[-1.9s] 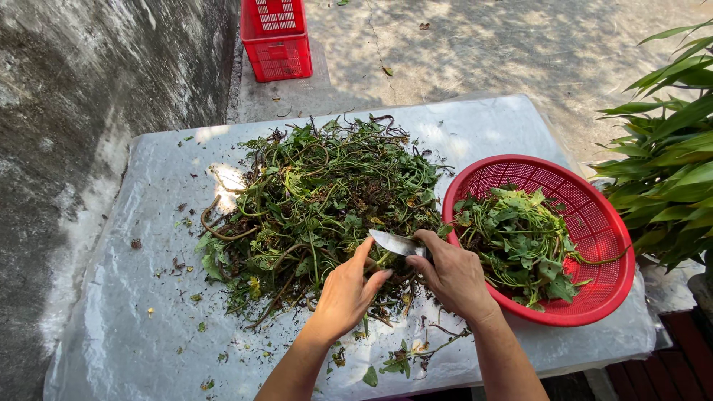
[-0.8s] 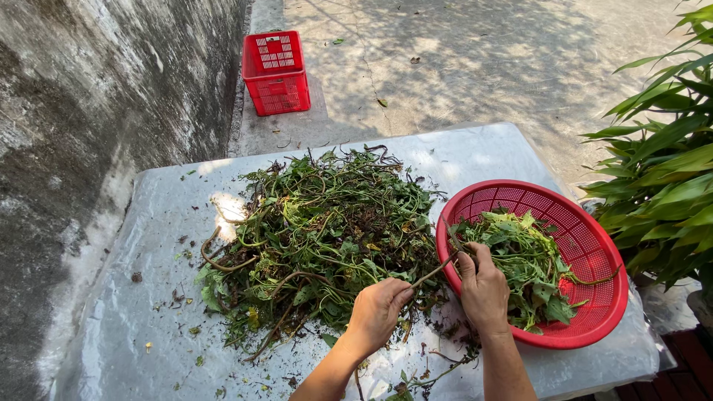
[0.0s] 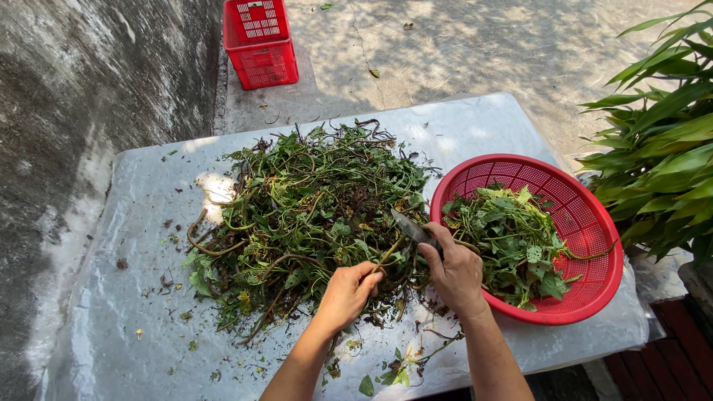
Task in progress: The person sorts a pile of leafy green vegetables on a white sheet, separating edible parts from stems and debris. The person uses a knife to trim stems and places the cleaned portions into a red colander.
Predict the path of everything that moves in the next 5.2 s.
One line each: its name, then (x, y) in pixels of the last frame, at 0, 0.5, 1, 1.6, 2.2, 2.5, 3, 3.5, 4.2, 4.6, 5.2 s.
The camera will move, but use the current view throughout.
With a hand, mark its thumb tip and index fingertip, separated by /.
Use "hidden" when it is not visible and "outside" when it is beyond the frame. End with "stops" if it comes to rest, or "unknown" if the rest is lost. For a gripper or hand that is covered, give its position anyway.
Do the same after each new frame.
knife with dark handle: (417, 233) (420, 253) (431, 251) (506, 219) (519, 214) (482, 219) (392, 232) (461, 204) (424, 233) (452, 233) (478, 219)
long brownish vine stem: (385, 258) (392, 256) (412, 260) hidden hidden hidden hidden hidden hidden hidden hidden
leafy green vine sprig: hidden hidden hidden hidden hidden hidden (372, 230) (406, 233) (392, 264) (388, 263) (412, 278)
left hand: (377, 272)/(376, 274) (390, 265)/(392, 261) (408, 265)/(411, 268) (470, 252)/(461, 240) (469, 286)/(463, 279) (424, 284)/(426, 271) (367, 286)/(361, 284) (394, 238)/(405, 244) (387, 278)/(396, 285) (383, 274)/(384, 276) (409, 284)/(407, 282)
right hand: (421, 245)/(429, 226) (433, 266)/(442, 221) (440, 262)/(449, 241) (488, 241)/(518, 221) (518, 232)/(538, 216) (478, 236)/(494, 218) (375, 230)/(376, 229) (433, 218)/(426, 216) (427, 245)/(442, 230) (459, 244)/(478, 213) (479, 234)/(505, 207)

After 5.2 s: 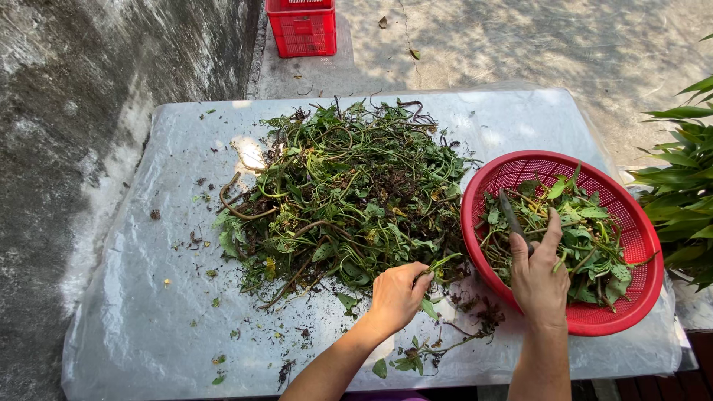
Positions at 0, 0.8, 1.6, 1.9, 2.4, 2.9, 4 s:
knife with dark handle: (513, 219) (485, 224) (412, 222) (520, 199) (527, 232) (417, 272) (424, 234)
thick brownish vine stem: hidden (329, 223) (386, 222) (418, 250) (387, 248) (404, 276) hidden
left hand: (430, 274)/(428, 272) (319, 217)/(316, 217) (372, 234)/(383, 236) (408, 263)/(410, 265) (388, 250)/(388, 245) (410, 277)/(416, 272) (346, 226)/(360, 232)
right hand: (512, 235)/(544, 211) (489, 238)/(512, 211) (417, 234)/(427, 212) (517, 211)/(551, 200) (525, 235)/(531, 220) (430, 285)/(422, 246) (431, 247)/(430, 208)

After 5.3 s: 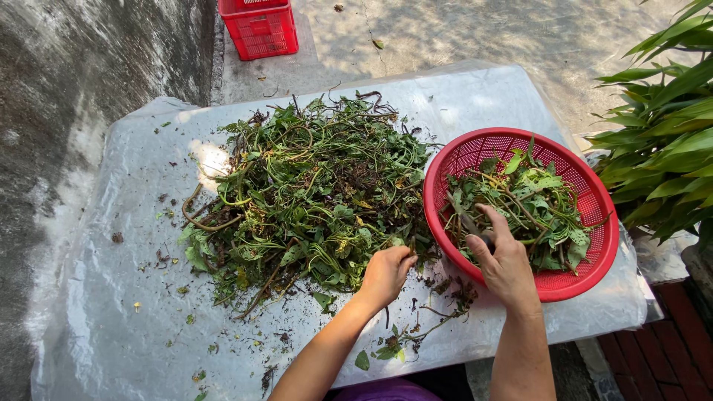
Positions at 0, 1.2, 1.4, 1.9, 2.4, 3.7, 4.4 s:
knife with dark handle: (468, 223) (559, 174) (557, 176) (518, 189) (427, 202) (485, 185) (438, 210)
long branching vine stem: hidden (429, 186) (428, 195) (406, 197) (388, 204) (421, 239) (410, 232)
left hand: (419, 256)/(412, 255) (341, 217)/(325, 172) (400, 205)/(392, 164) (373, 202)/(372, 199) (368, 215)/(365, 208) (393, 255)/(393, 250) (390, 242)/(393, 239)
right hand: (468, 233)/(483, 202) (522, 177)/(518, 181) (519, 183)/(515, 186) (498, 188)/(515, 181) (433, 213)/(445, 202) (485, 196)/(502, 189) (443, 221)/(455, 207)

